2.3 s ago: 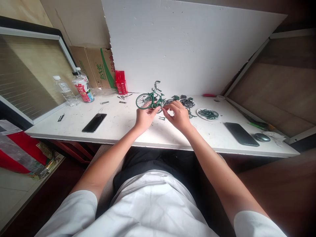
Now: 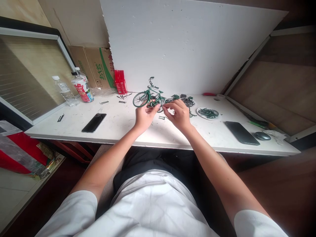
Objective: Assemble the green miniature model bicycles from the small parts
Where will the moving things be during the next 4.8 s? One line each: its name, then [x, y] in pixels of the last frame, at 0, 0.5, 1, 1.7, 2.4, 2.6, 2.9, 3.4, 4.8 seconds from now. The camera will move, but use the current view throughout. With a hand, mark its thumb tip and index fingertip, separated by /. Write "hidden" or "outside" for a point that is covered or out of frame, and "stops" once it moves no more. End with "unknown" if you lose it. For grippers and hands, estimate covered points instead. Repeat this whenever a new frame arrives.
green miniature bicycle: [150, 97] [150, 98] [150, 98] [152, 99] [153, 99] stops
left hand: [160, 106]/[155, 100] [160, 105]/[155, 101] [160, 105]/[156, 101] [161, 107]/[157, 104] [161, 107]/[158, 103] [162, 107]/[158, 102] stops
right hand: [164, 108]/[163, 107] [164, 107]/[162, 106] [164, 108]/[162, 106] [164, 109]/[161, 109] [162, 108]/[163, 110] [163, 108]/[165, 113] [166, 105]/[169, 114] [165, 106]/[166, 114] [167, 105]/[165, 113]

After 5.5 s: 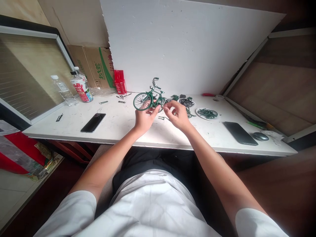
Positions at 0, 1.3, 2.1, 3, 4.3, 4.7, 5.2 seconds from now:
green miniature bicycle: [151, 99] [152, 100] [151, 99] [147, 101] [144, 108] stops
left hand: [160, 107]/[157, 101] [161, 107]/[158, 101] [160, 107]/[156, 102] [154, 100]/[151, 104] [150, 107]/[148, 109] stops
right hand: [163, 107]/[164, 110] [164, 108]/[164, 108] [162, 108]/[163, 109] [161, 120]/[160, 118] [161, 119]/[158, 116] [164, 114]/[160, 115] [162, 114]/[159, 115]

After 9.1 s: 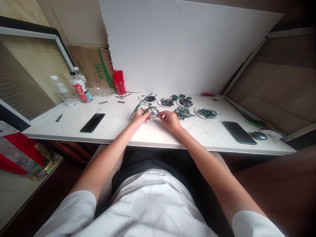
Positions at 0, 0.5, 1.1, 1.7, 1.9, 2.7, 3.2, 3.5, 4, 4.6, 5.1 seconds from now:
left hand: [153, 110]/[147, 111] [152, 110]/[148, 111] [152, 110]/[150, 112] [152, 110]/[151, 112] [152, 110]/[151, 111] [154, 110]/[155, 112] [155, 110]/[154, 111] [155, 110]/[153, 111] [156, 110]/[154, 111] [156, 113]/[154, 112] [152, 111]/[150, 110]

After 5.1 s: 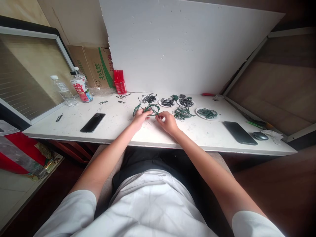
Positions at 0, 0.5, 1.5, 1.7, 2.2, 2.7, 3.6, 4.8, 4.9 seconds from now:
left hand: [153, 111]/[151, 110] [148, 110]/[144, 110] [149, 112]/[144, 111] stops
right hand: [157, 117]/[157, 119] [155, 122]/[154, 122] [156, 120]/[156, 123] [156, 121]/[156, 124] [155, 121]/[155, 123] [161, 112]/[160, 117] stops

